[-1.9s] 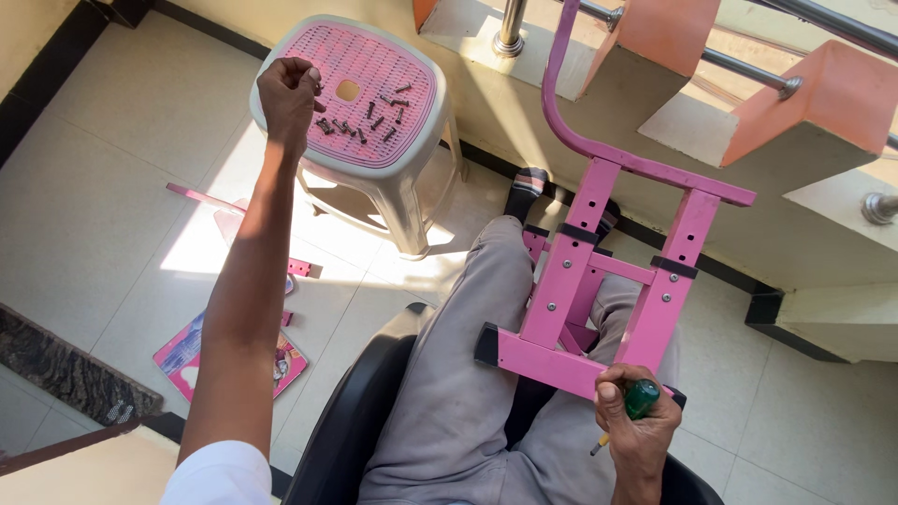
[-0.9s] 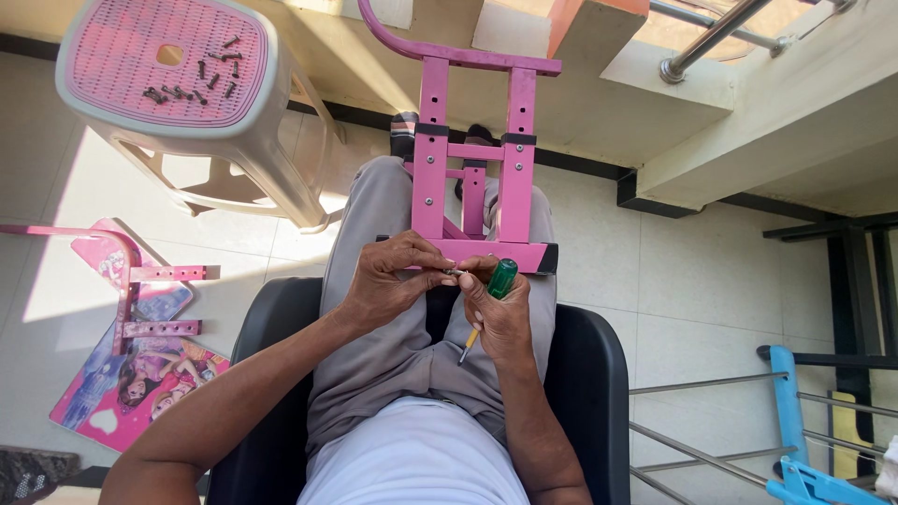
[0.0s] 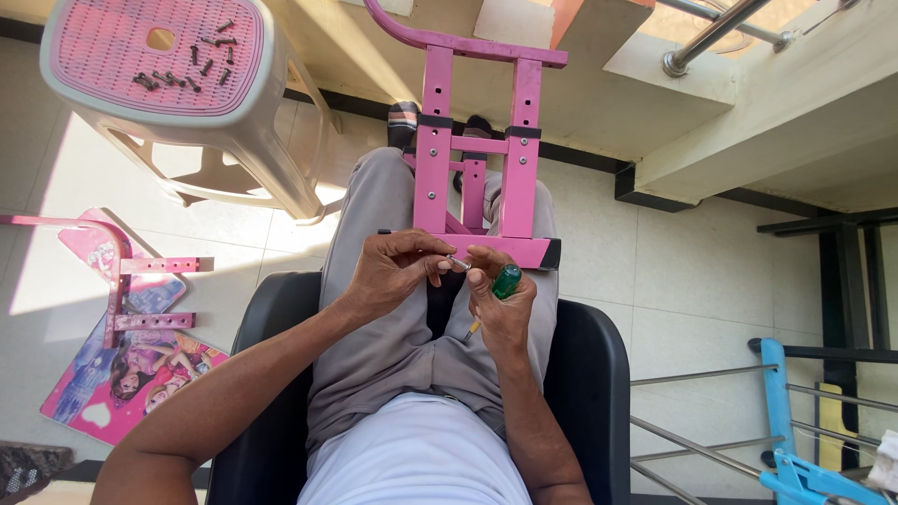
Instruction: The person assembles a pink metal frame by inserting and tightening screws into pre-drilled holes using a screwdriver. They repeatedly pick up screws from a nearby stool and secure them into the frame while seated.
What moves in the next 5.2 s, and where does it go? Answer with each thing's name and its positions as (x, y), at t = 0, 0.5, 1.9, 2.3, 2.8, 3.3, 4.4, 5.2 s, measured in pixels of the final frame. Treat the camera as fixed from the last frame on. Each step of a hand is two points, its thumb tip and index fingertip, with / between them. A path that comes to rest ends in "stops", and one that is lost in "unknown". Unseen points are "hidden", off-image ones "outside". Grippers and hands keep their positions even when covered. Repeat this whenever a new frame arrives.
green-handled screwdriver: (501, 289) (497, 289) (500, 298) (500, 301) (497, 302) (522, 240) (442, 139) (436, 157)
small metal screw: (460, 262) (461, 267) (463, 268) (461, 269) (458, 267) (483, 213) (421, 126) hidden
left hand: (445, 265)/(452, 253) (448, 270)/(453, 259) (448, 271)/(457, 256) (448, 268)/(456, 261) (444, 255)/(451, 262) (391, 164)/(402, 169) (418, 149)/(427, 150) (411, 144)/(419, 142)
right hand: (470, 275)/(470, 257) (474, 275)/(463, 260) (460, 272)/(468, 262) (462, 274)/(469, 265) (461, 273)/(469, 265) (486, 215)/(492, 203) (424, 134)/(428, 117) (428, 148)/(425, 132)

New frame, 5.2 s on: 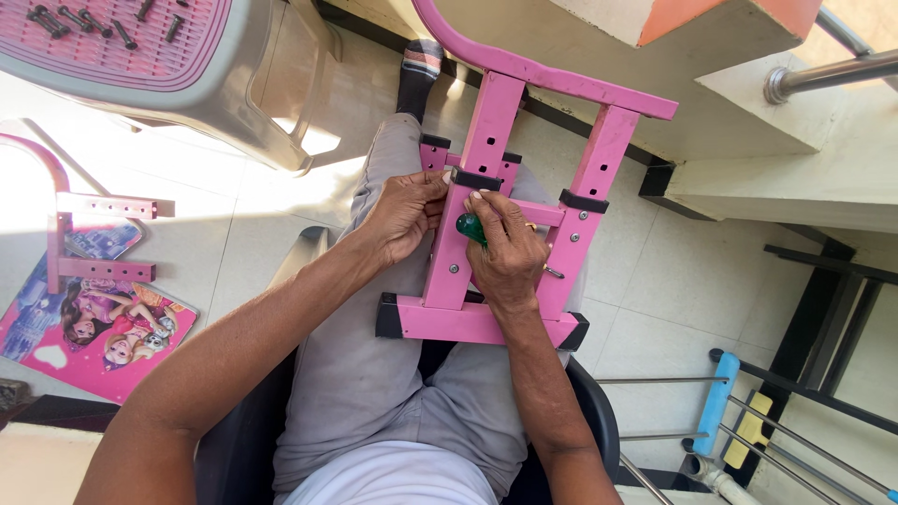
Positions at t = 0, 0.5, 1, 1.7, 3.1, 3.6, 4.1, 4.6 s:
green-handled screwdriver: (480, 233) (481, 231) (489, 230) (496, 224) stops

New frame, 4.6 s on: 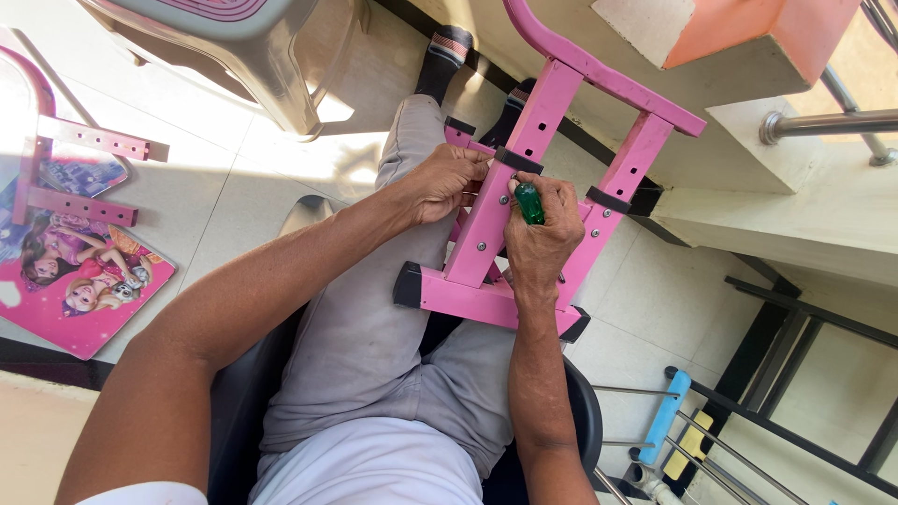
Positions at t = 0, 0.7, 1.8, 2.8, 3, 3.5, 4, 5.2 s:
green-handled screwdriver: (530, 205) (531, 197) (527, 199) (588, 241) (626, 250) (595, 231) (586, 228) (583, 272)
right hand: (510, 184)/(520, 177) (509, 180)/(520, 177) (509, 180)/(523, 180) (585, 219)/(577, 199) (640, 261)/(654, 232) (592, 236)/(614, 213) (573, 226)/(604, 207) (573, 270)/(608, 252)

